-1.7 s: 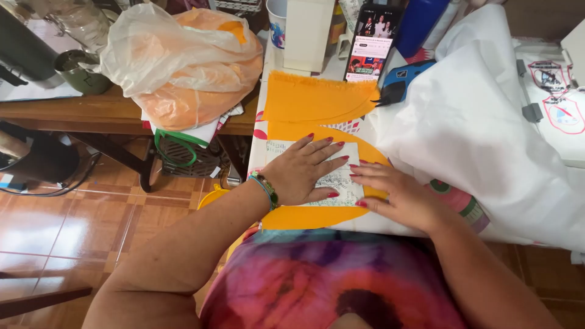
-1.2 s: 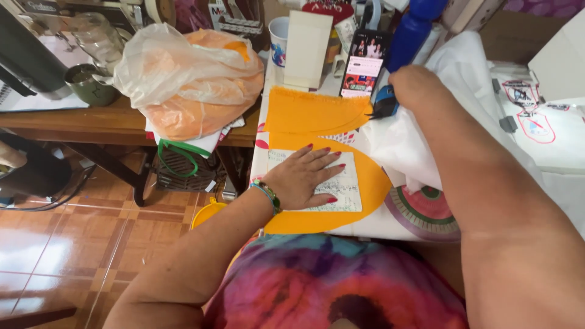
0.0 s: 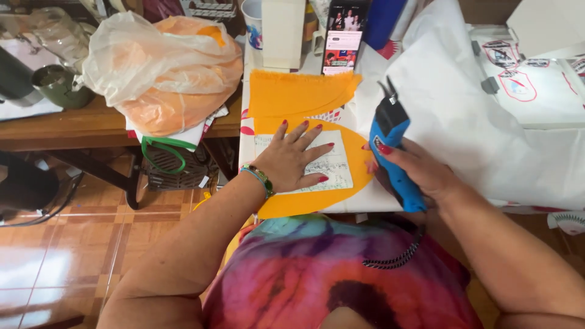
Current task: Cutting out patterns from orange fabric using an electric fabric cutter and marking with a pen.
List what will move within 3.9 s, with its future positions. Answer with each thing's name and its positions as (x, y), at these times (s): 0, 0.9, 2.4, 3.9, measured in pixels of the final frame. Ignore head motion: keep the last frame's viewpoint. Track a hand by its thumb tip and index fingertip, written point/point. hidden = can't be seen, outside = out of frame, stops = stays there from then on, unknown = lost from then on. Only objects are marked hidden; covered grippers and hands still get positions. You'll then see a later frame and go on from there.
blue and black electric fabric cutter: (394, 151) (420, 156) (420, 149) (417, 150)
right hand: (378, 146)/(367, 149) (412, 161)/(395, 161) (411, 168)/(401, 167) (411, 170)/(400, 161)

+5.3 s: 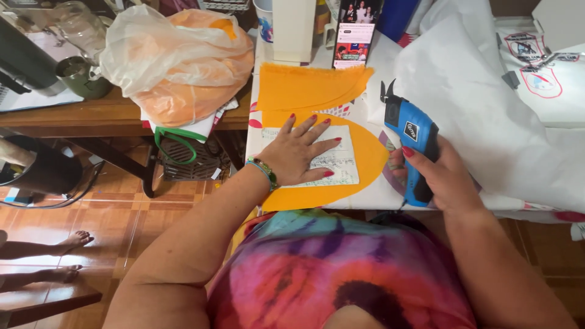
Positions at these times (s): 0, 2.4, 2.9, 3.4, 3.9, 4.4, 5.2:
blue and black electric fabric cutter: (413, 139) hidden hidden hidden (396, 98) (406, 105) (401, 105)
left hand: (332, 170)/(338, 142) (335, 164)/(339, 134) stops

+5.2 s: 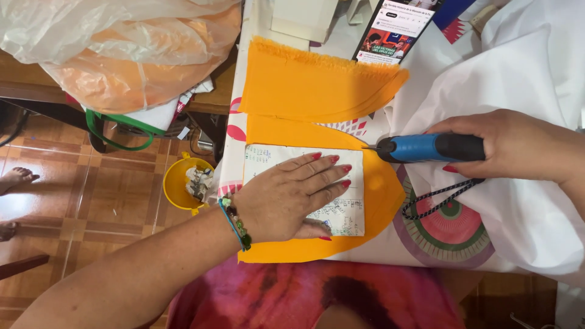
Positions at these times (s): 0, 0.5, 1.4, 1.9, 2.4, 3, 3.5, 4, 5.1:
blue and black electric fabric cutter: (428, 148) (429, 150) (433, 154) (431, 154) (430, 152) (428, 151) (426, 153) (421, 150) (415, 147)
left hand: (331, 239)/(346, 183) (330, 236)/(345, 183) (330, 238)/(346, 185) (330, 238)/(346, 185) (329, 238)/(345, 186) (329, 239)/(344, 186) (330, 239)/(345, 189) (328, 242)/(347, 199) (328, 243)/(348, 202)
right hand: (457, 171)/(430, 141) (449, 176)/(435, 153) (454, 182)/(447, 159) (452, 181)/(449, 159) (447, 179)/(447, 158) (451, 176)/(437, 148) (447, 179)/(437, 155) (440, 178)/(432, 156) (434, 174)/(431, 152)

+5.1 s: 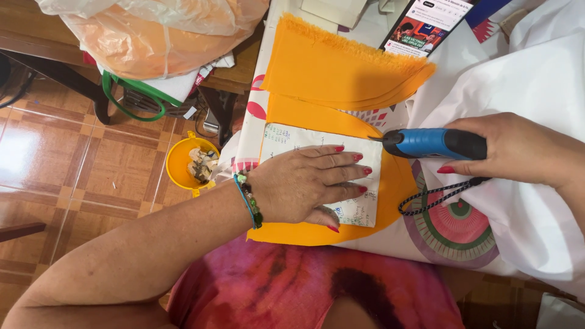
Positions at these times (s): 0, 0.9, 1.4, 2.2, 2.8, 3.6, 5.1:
blue and black electric fabric cutter: (432, 143) (427, 139) (424, 137) (417, 136) (408, 134) (395, 132) (372, 127)
right hand: (450, 171)/(448, 150) (443, 168)/(440, 140) (440, 168)/(443, 141) (435, 164)/(443, 145) (423, 165)/(433, 144) (409, 163)/(426, 143) (389, 155)/(395, 135)

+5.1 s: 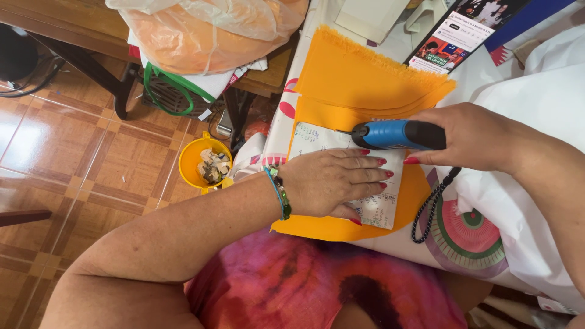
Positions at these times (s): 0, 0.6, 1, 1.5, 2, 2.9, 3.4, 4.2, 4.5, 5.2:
blue and black electric fabric cutter: (396, 134) (387, 131) (380, 130) (371, 126) (370, 124) (362, 120) (356, 117) (339, 101) (462, 139) (439, 170)
narrow orange fabric scrap: hidden hidden hidden hidden hidden hidden hidden hidden (347, 118) (384, 122)
left hand: (359, 219)/(383, 187) (359, 222)/(383, 187) (360, 222)/(384, 187) (360, 220)/(384, 188) (361, 220)/(384, 187) (361, 218)/(384, 186) (361, 218)/(383, 185) (361, 218)/(383, 186) (364, 203)/(382, 181) (360, 131)/(363, 115)
right hand: (411, 162)/(417, 144) (400, 160)/(407, 142) (392, 157)/(400, 137) (385, 153)/(393, 135) (382, 151)/(392, 133) (378, 146)/(388, 128) (372, 144)/(377, 124) (357, 135)/(377, 110) (457, 173)/(431, 137) (450, 183)/(406, 163)

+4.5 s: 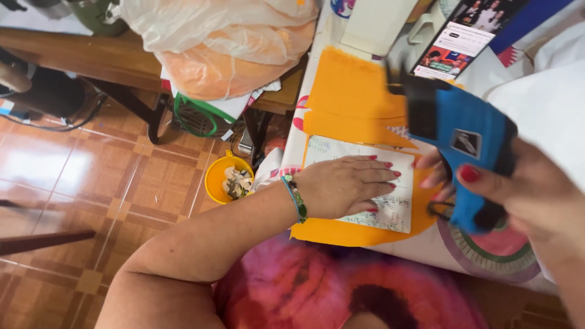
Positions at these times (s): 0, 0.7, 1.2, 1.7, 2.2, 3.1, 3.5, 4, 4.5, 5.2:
blue and black electric fabric cutter: (460, 142) (445, 174) (445, 172) (424, 187) (407, 220) (437, 171) (528, 194) (540, 222) (480, 148) (473, 127)
narrow orange fabric scrap: (349, 130) (387, 131) (378, 122) (218, 195) (215, 180) hidden hidden hidden hidden hidden
left hand: (376, 210)/(393, 187) (366, 141)/(367, 126) (349, 123)/(345, 110) (214, 195)/(213, 200) (218, 176)/(207, 184) (393, 186)/(393, 176) (388, 192)/(401, 179) (394, 203)/(406, 186) (389, 226)/(407, 187) (376, 219)/(396, 181)
right hand: (456, 174)/(432, 142) (455, 185)/(413, 169) (457, 186)/(411, 164) (441, 181)/(408, 166) (396, 190)/(397, 154) (446, 178)/(413, 156) (537, 218)/(490, 181) (539, 246)/(504, 207) (464, 182)/(493, 151) (458, 157)/(499, 123)

